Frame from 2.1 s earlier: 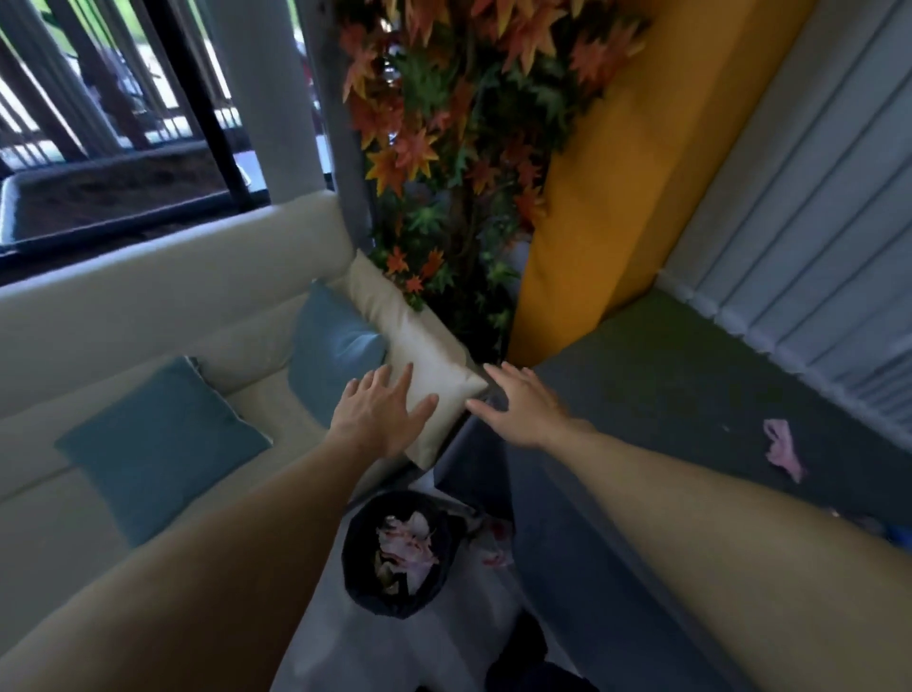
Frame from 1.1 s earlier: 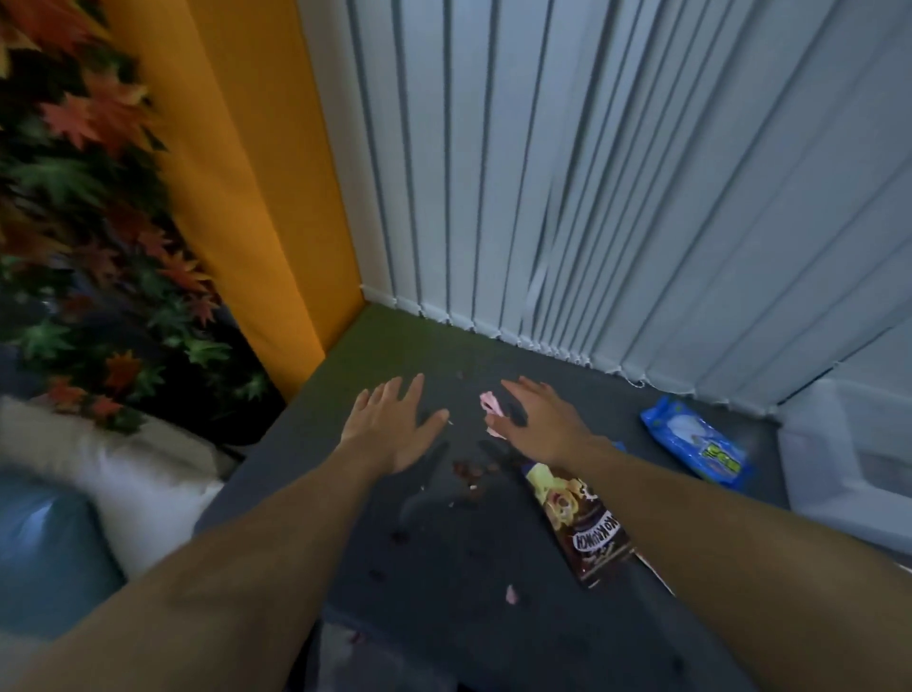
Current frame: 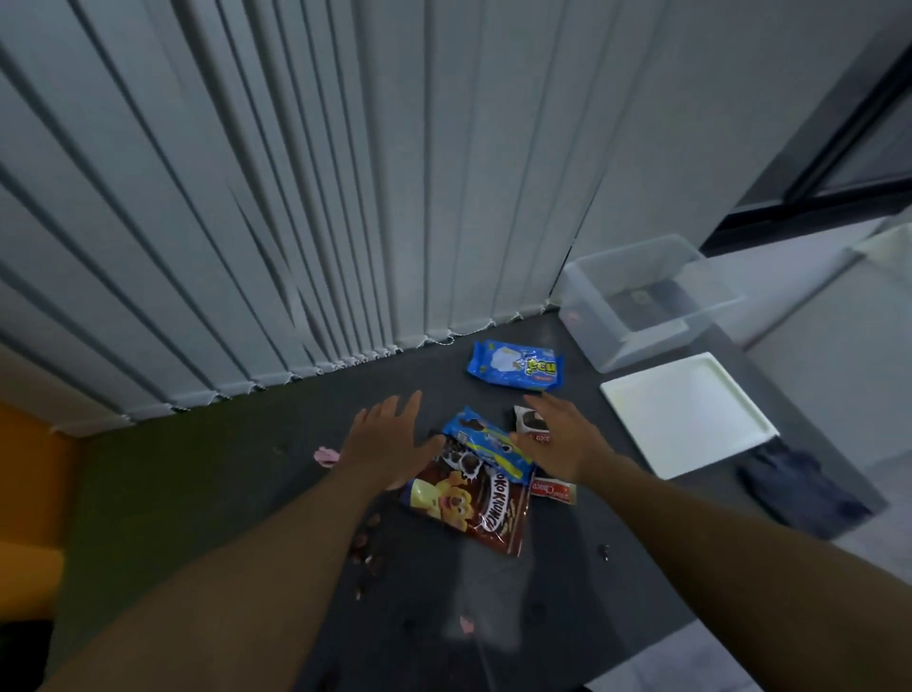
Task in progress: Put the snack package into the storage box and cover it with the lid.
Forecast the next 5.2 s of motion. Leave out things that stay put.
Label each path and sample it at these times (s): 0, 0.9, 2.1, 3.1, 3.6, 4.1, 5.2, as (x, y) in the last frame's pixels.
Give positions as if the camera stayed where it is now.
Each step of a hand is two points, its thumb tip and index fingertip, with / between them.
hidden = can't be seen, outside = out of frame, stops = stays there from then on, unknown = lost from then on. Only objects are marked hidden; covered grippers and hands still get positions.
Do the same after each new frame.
wide blue snack pack with white picture: (516, 365) (516, 365) (517, 367) (616, 281) (600, 307) (591, 311) (600, 312)
long blue and yellow cookie pack: (487, 444) (487, 444) (485, 417) (527, 372) (521, 381) (521, 392) (574, 356)
left hand: (443, 434)/(416, 385) (490, 463)/(505, 406) (493, 407)/(470, 408) (536, 362)/(516, 365) (532, 370)/(511, 370) (530, 382)/(511, 382) (589, 340)/(564, 339)
right hand: (512, 434)/(528, 394) (548, 433)/(548, 393) (528, 391)/(532, 358) (613, 292)/(630, 269) (608, 332)/(609, 314) (602, 329)/(595, 322) (677, 332)/(686, 305)

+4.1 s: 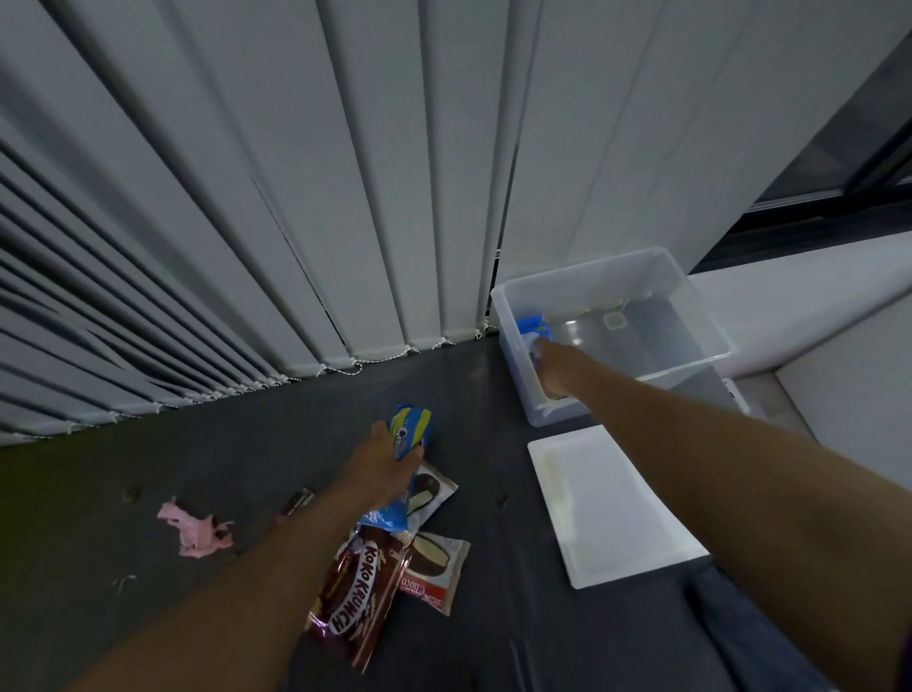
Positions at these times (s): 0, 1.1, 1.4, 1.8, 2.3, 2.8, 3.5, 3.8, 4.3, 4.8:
long blue and yellow cookie pack: (400, 459) (410, 451) (459, 431) (537, 381) (572, 345) (579, 348) (577, 358) (585, 354) (578, 348) (578, 348)
left hand: (418, 444)/(397, 440) (438, 435)/(412, 425) (488, 413)/(454, 406) (568, 355)/(542, 361) (593, 313)/(563, 318) (607, 317)/(557, 309) (601, 380)/(578, 321) (598, 370)/(572, 318) (558, 339)/(530, 296) (422, 455)/(377, 414)
right hand: (539, 369)/(536, 357) (567, 435)/(602, 384) (613, 426)/(649, 373) (662, 362)/(676, 321) (648, 331)/(682, 271) (644, 327)/(671, 270) (644, 325)/(666, 277) (646, 329)/(669, 276) (621, 324)/(629, 278) (485, 422)/(477, 363)

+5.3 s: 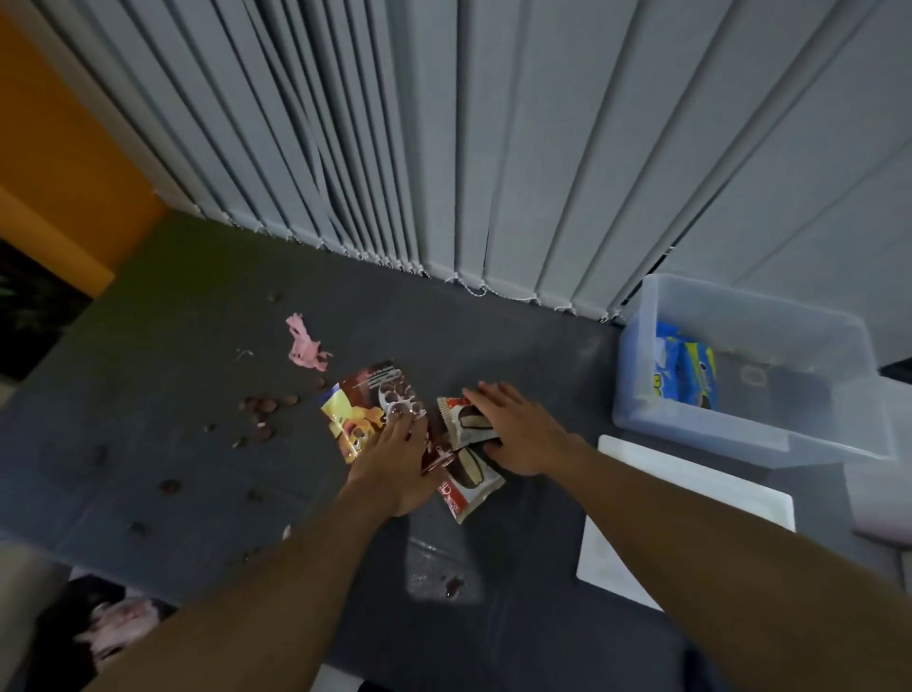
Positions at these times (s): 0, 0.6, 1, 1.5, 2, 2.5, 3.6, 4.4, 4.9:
Choco Pie packet: (467, 419) (508, 372) (579, 336) (801, 350) (798, 366) (731, 368) (744, 378) stops
Choco Pie packet: (467, 481) (466, 479) (498, 457) (634, 346) (700, 352) (683, 376) (684, 377) (748, 422) (757, 422)
left hand: (448, 461)/(422, 407) (480, 495)/(455, 420) (515, 475)/(497, 423) (663, 371)/(642, 305) (726, 372)/(714, 317) (708, 392)/(708, 341) (705, 389)/(700, 344) (768, 429)/(773, 399) (795, 431)/(761, 396)
right hand: (485, 445)/(469, 386) (505, 393)/(521, 352) (575, 359)/(604, 316) (804, 366)/(838, 350) (811, 382)/(853, 367) (752, 376)/(763, 360) (869, 380)/(876, 356) stops

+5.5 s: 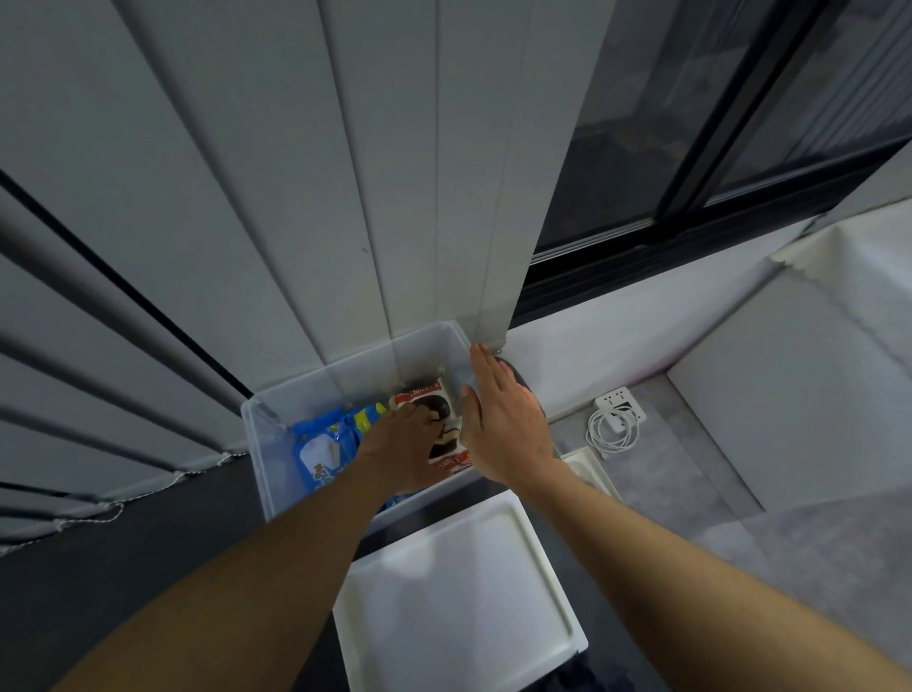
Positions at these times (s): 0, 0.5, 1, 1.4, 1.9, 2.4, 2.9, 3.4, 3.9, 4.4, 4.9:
brown Koko Krunch bag: outside outside outside outside outside outside (131, 579) (343, 443) (372, 455) stops
left hand: (459, 457)/(439, 422) (412, 444)/(415, 407) (235, 522)/(214, 466) outside outside outside outside (269, 459)/(259, 422) (306, 443)/(271, 389) (311, 446)/(265, 390) (308, 478)/(275, 420)
right hand: (465, 385)/(475, 346) (456, 392)/(478, 344) (337, 449)/(349, 390) (114, 656)/(130, 572) outside outside (176, 562)/(158, 531) (375, 418)/(373, 404) (391, 444)/(397, 419) (384, 460)/(381, 400) (392, 440)/(395, 395)

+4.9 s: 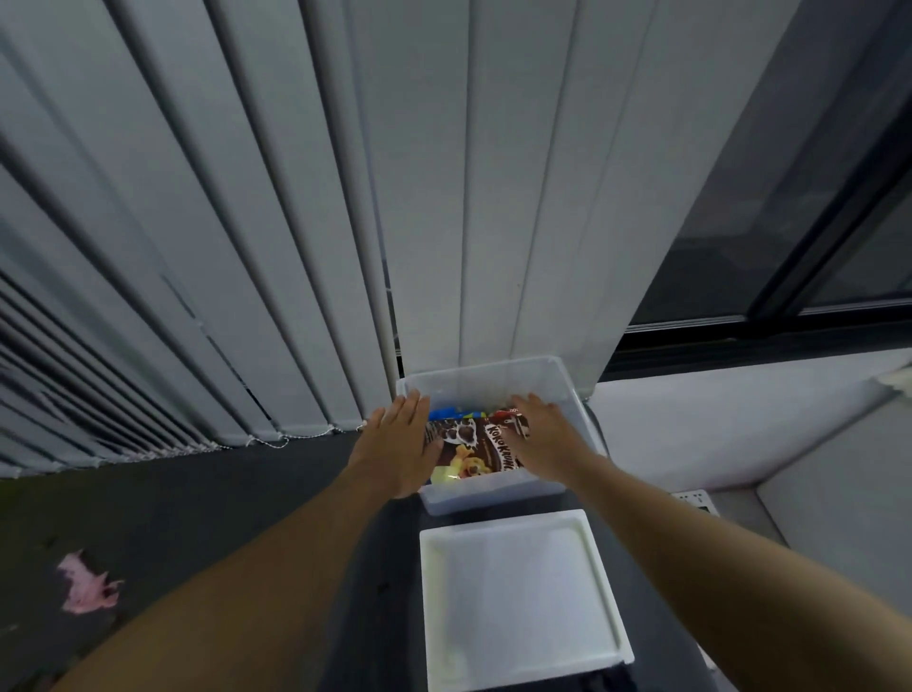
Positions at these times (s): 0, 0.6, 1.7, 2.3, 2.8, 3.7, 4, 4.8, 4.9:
white rectangular lid: (522, 599) (522, 599) (519, 600) (513, 588) (501, 493) (492, 418) (489, 419) stops
left hand: (442, 434)/(425, 391) (438, 510)/(425, 450) (452, 604)/(427, 549) (423, 578)/(426, 544) (402, 485)/(393, 463) (406, 416)/(402, 403) (417, 418)/(404, 384) (447, 409)/(408, 376) (448, 408)/(408, 377)
right hand: (502, 427)/(508, 398) (529, 492)/(536, 465) (602, 589)/(600, 553) (608, 580)/(609, 555) (597, 465)/(600, 441) (578, 387)/(577, 390) (560, 389)/(565, 366) (523, 388)/(555, 355) (523, 388)/(555, 355)

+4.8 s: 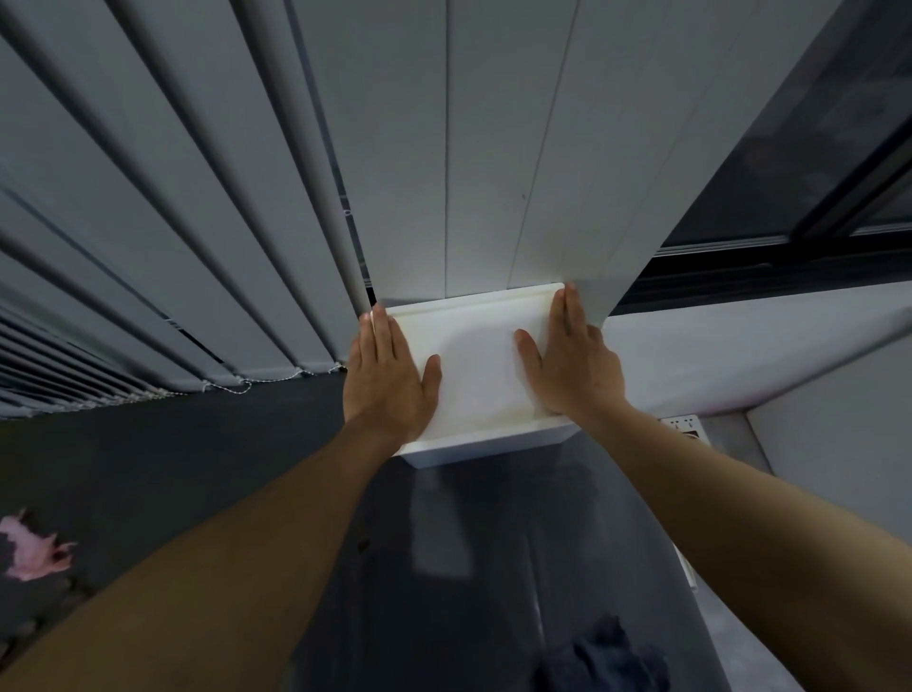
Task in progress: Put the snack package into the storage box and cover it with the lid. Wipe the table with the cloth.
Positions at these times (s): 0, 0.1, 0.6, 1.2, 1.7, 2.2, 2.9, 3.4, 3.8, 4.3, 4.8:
left hand: (430, 356)/(382, 315) (431, 355)/(382, 316) (447, 360)/(418, 313) (463, 368)/(442, 323) (469, 370)/(443, 320) (455, 370)/(436, 316) (350, 417)/(320, 353) (103, 587)/(80, 489) outside outside outside/(210, 634)
right hand: (522, 330)/(562, 289) (522, 330)/(563, 288) (509, 341)/(537, 298) (497, 353)/(527, 306) (518, 331)/(564, 293) (513, 341)/(550, 299) (428, 379)/(469, 318) (210, 525)/(287, 419) outside/(41, 569) outside/(9, 638) (330, 686)/(376, 581)

